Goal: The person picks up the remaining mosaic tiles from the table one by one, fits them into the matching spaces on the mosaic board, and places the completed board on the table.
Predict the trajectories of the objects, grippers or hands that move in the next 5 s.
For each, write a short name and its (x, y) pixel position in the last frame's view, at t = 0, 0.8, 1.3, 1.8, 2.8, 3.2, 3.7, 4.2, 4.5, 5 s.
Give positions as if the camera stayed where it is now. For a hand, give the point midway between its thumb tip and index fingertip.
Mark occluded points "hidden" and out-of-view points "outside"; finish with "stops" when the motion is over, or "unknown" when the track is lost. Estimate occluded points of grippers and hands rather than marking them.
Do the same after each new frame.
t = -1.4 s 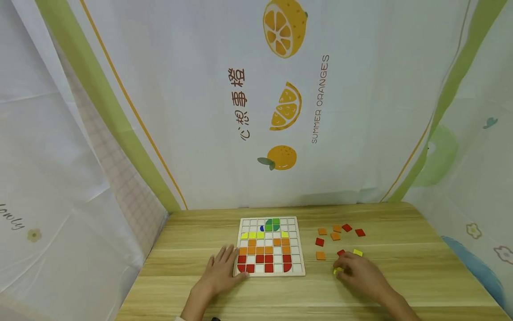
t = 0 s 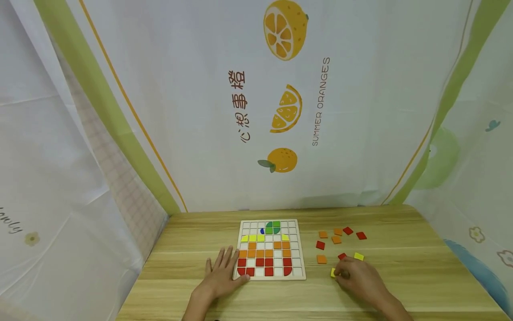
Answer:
yellow square tile: (333, 273) (314, 261) (300, 251) (289, 244) (277, 237) (272, 233) (269, 235) stops
right hand: (331, 281) (312, 267) (298, 258) (288, 251) (273, 242) (269, 238) (265, 239) (264, 241) (265, 242) (267, 239)

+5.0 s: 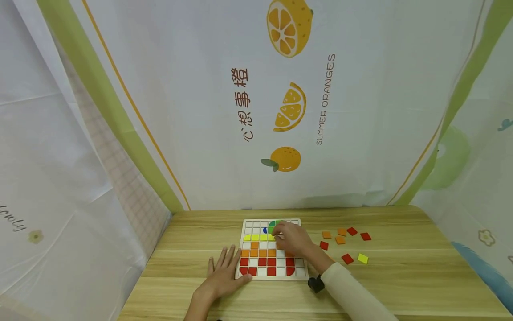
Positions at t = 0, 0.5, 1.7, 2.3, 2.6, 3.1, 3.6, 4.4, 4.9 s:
right hand: (270, 238) (283, 241) (340, 252) (360, 262) (361, 264) (360, 266) (360, 267) (360, 265) (357, 261)

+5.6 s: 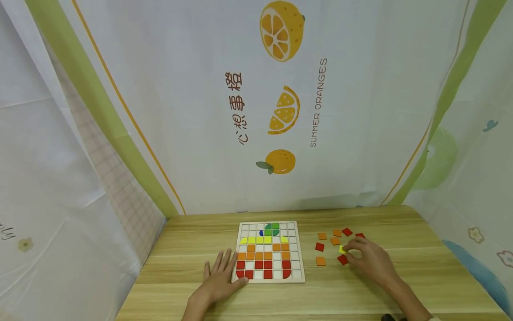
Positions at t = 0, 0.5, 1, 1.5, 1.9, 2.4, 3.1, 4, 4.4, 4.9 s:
yellow square tile: (342, 250) (331, 245) (319, 243) (306, 240) (298, 238) (290, 236) (282, 236) (276, 239) stops
right hand: (341, 256) (330, 251) (317, 248) (305, 245) (296, 243) (288, 240) (280, 240) (273, 243) stops

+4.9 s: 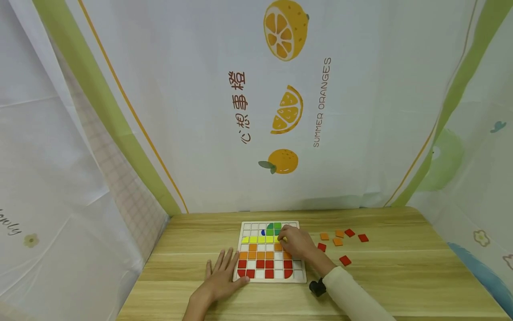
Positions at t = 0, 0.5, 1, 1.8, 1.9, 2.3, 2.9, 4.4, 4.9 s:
orange square tile: (322, 262) (322, 262) (322, 262) (322, 262) (322, 262) (322, 262) (321, 262) (293, 249) (278, 247)
right hand: (275, 243) (282, 243) (298, 242) (316, 254) (317, 256) (318, 265) (320, 268) (289, 255) (276, 252)

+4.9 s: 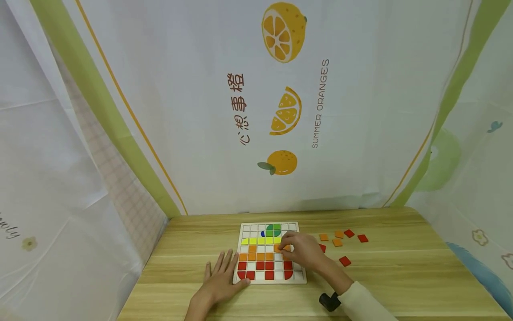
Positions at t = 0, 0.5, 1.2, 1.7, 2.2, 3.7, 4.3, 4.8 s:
orange square tile: (277, 248) (267, 246) (253, 246) (246, 246) stops
right hand: (276, 253) (265, 251) (251, 251) (243, 251) (241, 253) (249, 251) (262, 247) (283, 242)

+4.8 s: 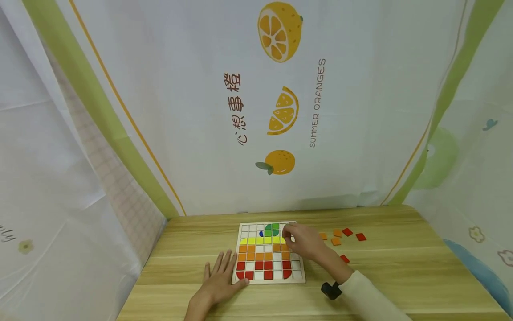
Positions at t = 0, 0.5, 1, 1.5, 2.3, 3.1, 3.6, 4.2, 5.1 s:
orange square tile: (323, 235) (323, 236) (322, 237) (321, 238) (322, 238) (317, 238) (309, 239) (294, 241) (271, 244)
right hand: (281, 241) (305, 238) (319, 238) (321, 242) (321, 243) (316, 243) (308, 245) (292, 247) (269, 249)

